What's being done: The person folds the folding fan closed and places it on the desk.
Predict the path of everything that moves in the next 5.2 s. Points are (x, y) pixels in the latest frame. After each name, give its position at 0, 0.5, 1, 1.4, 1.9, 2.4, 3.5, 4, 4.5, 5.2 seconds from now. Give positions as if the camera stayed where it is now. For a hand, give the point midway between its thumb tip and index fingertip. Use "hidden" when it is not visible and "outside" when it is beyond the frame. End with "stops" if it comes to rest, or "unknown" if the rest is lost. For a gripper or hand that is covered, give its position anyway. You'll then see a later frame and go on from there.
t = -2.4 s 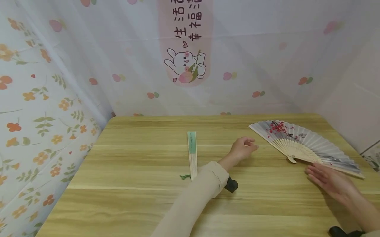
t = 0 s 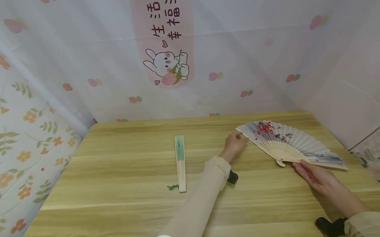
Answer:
white folding fan with red blossoms: (286, 142) (283, 142) (284, 143) (283, 142) (281, 143) (280, 144) (272, 148) (267, 150) (259, 152) (255, 154)
left hand: (248, 136) (251, 137) (245, 134) (239, 132) (239, 132) (235, 134) (227, 141) (220, 146) (211, 149) (206, 152)
right hand: (304, 162) (303, 162) (303, 162) (302, 162) (302, 162) (301, 163) (295, 167) (290, 171) (286, 173) (282, 174)

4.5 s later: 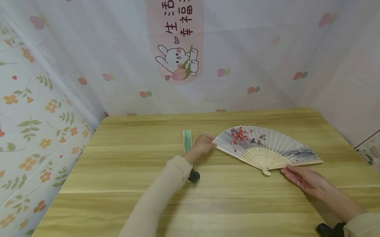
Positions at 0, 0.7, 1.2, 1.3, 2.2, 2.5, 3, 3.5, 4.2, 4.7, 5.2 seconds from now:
white folding fan with red blossoms: (265, 146) (261, 147) (260, 146) (259, 146) (251, 139) (248, 137) (243, 134) (240, 132) (235, 130) (234, 129) (230, 128)
left hand: (218, 143) (213, 145) (212, 144) (211, 145) (202, 139) (199, 137) (193, 136) (188, 136) (184, 136) (182, 138) (178, 137)
right hand: (291, 167) (287, 168) (286, 169) (286, 169) (280, 166) (277, 164) (273, 162) (270, 159) (269, 151) (277, 147) (280, 145)

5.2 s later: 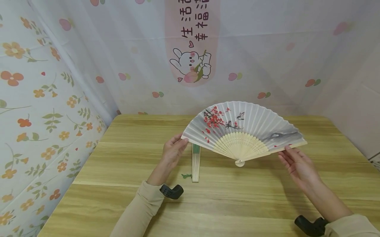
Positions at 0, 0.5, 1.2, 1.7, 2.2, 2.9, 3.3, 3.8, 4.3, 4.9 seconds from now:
white folding fan with red blossoms: (239, 131) (235, 130) (234, 129) (233, 131) (232, 133) (231, 137) (232, 139) (233, 143) (232, 145) (232, 148)
right hand: (289, 149) (288, 148) (288, 148) (286, 148) (284, 148) (280, 148) (279, 148) (276, 149) (273, 148) (271, 150)

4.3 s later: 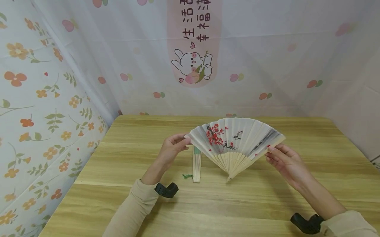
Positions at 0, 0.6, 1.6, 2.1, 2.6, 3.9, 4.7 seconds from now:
white folding fan with red blossoms: (233, 146) (233, 149) (231, 154) (230, 156) (230, 156) (229, 160) (229, 160)
left hand: (192, 138) (196, 138) (201, 138) (204, 138) (206, 138) (214, 139) (216, 140)
right hand: (274, 150) (273, 152) (265, 154) (260, 154) (257, 154) (251, 155) (247, 155)

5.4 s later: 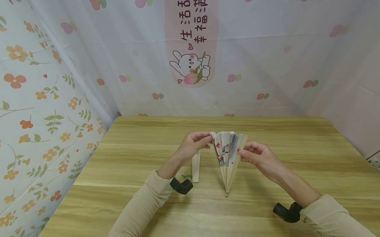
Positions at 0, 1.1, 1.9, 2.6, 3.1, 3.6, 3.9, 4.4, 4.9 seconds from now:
white folding fan with red blossoms: (227, 160) (226, 161) (225, 161) (224, 163) (222, 166) (221, 169) (221, 171) (222, 171) (223, 173)
left hand: (215, 138) (218, 138) (217, 139) (218, 139) (216, 142) (217, 144) stops
right hand: (244, 153) (237, 153) (239, 154) (240, 154) (236, 156) (233, 159) (232, 159) (232, 159) (230, 155)

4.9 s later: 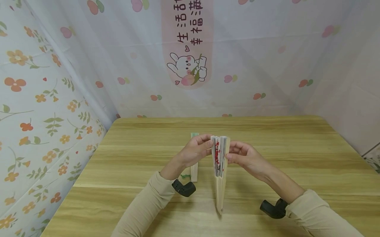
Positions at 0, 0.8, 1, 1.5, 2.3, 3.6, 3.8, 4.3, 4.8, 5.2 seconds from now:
white folding fan with red blossoms: (221, 170) (222, 172) (224, 172) (224, 171) (226, 173) (228, 173) (228, 172) (228, 171) (225, 162) (228, 159)
left hand: (216, 143) (217, 144) (217, 145) (217, 145) (218, 144) (221, 145) (221, 145) (224, 143) (222, 133) (224, 130)

